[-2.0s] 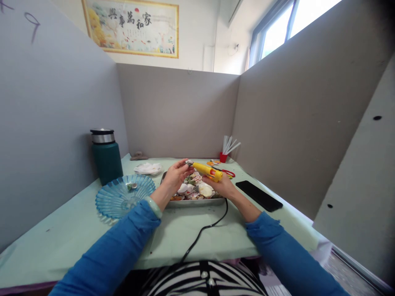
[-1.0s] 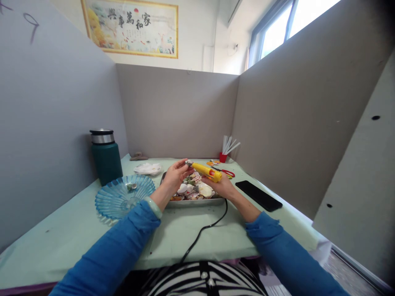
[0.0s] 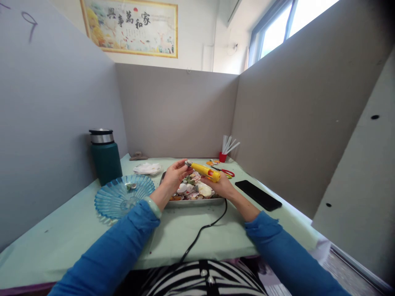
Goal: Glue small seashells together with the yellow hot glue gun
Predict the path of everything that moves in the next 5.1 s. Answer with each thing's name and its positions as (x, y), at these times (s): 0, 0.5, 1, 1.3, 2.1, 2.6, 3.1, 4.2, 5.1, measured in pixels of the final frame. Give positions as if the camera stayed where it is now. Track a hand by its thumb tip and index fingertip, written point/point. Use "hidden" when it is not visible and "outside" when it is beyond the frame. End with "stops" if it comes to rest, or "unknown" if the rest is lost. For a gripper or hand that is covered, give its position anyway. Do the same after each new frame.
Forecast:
yellow hot glue gun: (207, 172) (207, 172) (207, 172) (207, 172) (208, 172) (210, 171) (215, 165) (213, 165) hidden
small gray-green seashell: (188, 164) (187, 163) (187, 163) (187, 163) (187, 163) (187, 163) (190, 164) (136, 187) (136, 187)
left hand: (189, 166)/(187, 160) (188, 165)/(186, 160) (188, 166)/(186, 160) (188, 165)/(186, 160) (188, 165)/(186, 160) (188, 165)/(186, 159) (190, 165)/(190, 161) (143, 172)/(140, 171) (178, 183)/(182, 179)
right hand: (201, 179)/(201, 175) (202, 179)/(201, 176) (202, 179)/(201, 174) (202, 179)/(201, 174) (202, 178)/(201, 175) (203, 177)/(202, 174) (207, 171)/(206, 171) (206, 172)/(207, 174) unknown

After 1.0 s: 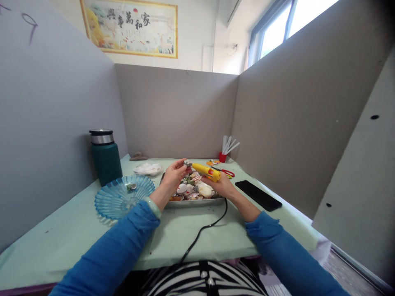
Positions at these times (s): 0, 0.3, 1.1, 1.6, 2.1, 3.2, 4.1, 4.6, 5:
yellow hot glue gun: (207, 172) (207, 172) (208, 172) (210, 171) (215, 165) (213, 165) hidden hidden hidden
small gray-green seashell: (187, 164) (187, 164) (187, 164) (187, 164) (190, 164) (136, 187) stops
left hand: (188, 166)/(186, 160) (188, 166)/(186, 160) (188, 166)/(186, 160) (188, 165)/(186, 160) (190, 165)/(190, 162) (143, 172)/(140, 171) (178, 183)/(182, 179) unknown
right hand: (202, 179)/(201, 175) (202, 179)/(201, 174) (202, 178)/(201, 176) (203, 177)/(203, 175) (207, 172)/(206, 171) (206, 172)/(207, 174) unknown

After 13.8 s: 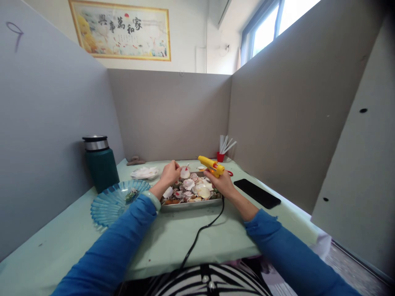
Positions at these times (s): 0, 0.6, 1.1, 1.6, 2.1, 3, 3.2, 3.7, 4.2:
white scallop shell with red spot: (185, 173) (189, 184) stops
tiny brownish seashell: hidden hidden hidden hidden hidden hidden hidden (175, 192) (182, 181)
left hand: (181, 169)/(180, 169) (183, 182)/(186, 179) (180, 202)/(180, 200) (177, 191)/(180, 191) (172, 186)/(179, 185) (170, 188)/(177, 186) (170, 190)/(176, 190) (173, 195)/(173, 193) (184, 184)/(183, 182)

